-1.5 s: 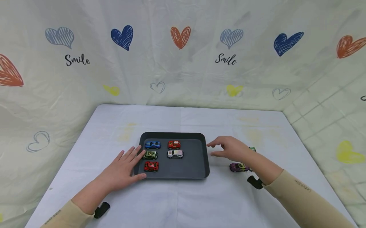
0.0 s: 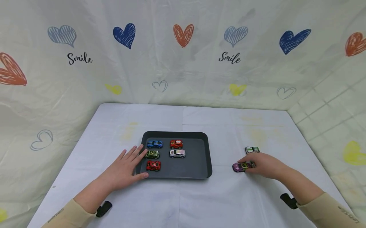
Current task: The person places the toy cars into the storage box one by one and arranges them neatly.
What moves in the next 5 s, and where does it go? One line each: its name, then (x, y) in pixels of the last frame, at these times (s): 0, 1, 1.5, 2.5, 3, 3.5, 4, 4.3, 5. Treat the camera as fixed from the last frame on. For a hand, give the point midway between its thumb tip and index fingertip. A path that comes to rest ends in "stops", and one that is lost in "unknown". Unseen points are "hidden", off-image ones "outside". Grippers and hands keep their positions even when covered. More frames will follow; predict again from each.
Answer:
purple toy car: (241, 167) (235, 160) (220, 155) (187, 161) (181, 164) (178, 165) stops
right hand: (247, 169) (241, 162) (226, 157) (192, 162) (186, 165) (182, 167) (181, 166) (180, 166) (180, 163)

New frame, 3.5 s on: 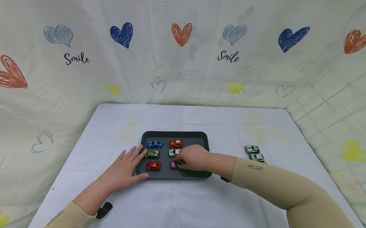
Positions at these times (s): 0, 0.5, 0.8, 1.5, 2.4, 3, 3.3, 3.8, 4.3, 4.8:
right hand: (182, 166) (181, 166) (180, 166) (180, 163) (210, 143) (243, 146) (252, 148) (256, 150) (254, 150) (251, 146)

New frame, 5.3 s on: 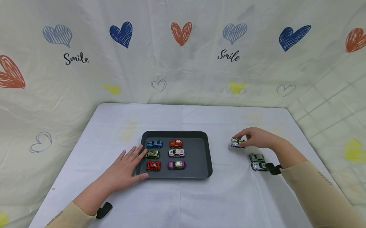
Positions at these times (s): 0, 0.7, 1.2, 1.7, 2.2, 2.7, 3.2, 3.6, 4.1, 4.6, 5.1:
white, green and blue toy car: (238, 143) (210, 138) (195, 138) (194, 144) stops
right hand: (241, 143) (213, 138) (198, 139) (196, 144) (197, 145) (197, 143) (202, 140) (216, 142) (237, 151) (253, 156) (262, 159)

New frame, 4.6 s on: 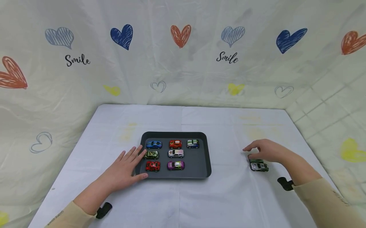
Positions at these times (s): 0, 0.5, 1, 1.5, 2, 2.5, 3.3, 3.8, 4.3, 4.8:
pale green toy car: (254, 158) (256, 157) (256, 157) (253, 155) (241, 150) (219, 145) (197, 148) (196, 154) stops
right hand: (252, 156) (260, 159) (259, 159) (256, 156) (243, 150) (221, 145) (199, 148) (198, 154) stops

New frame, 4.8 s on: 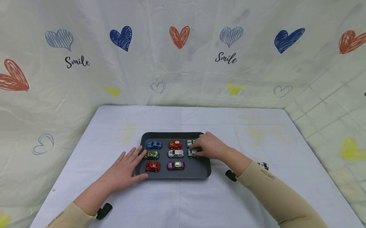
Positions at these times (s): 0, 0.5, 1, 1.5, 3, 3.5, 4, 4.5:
white and black toy car: (262, 166) (262, 166) hidden hidden (259, 167) (258, 165) (250, 161) (231, 156)
right hand: (197, 154) (196, 153) (203, 150) (222, 153) (263, 169) (262, 167) (253, 162) (235, 156)

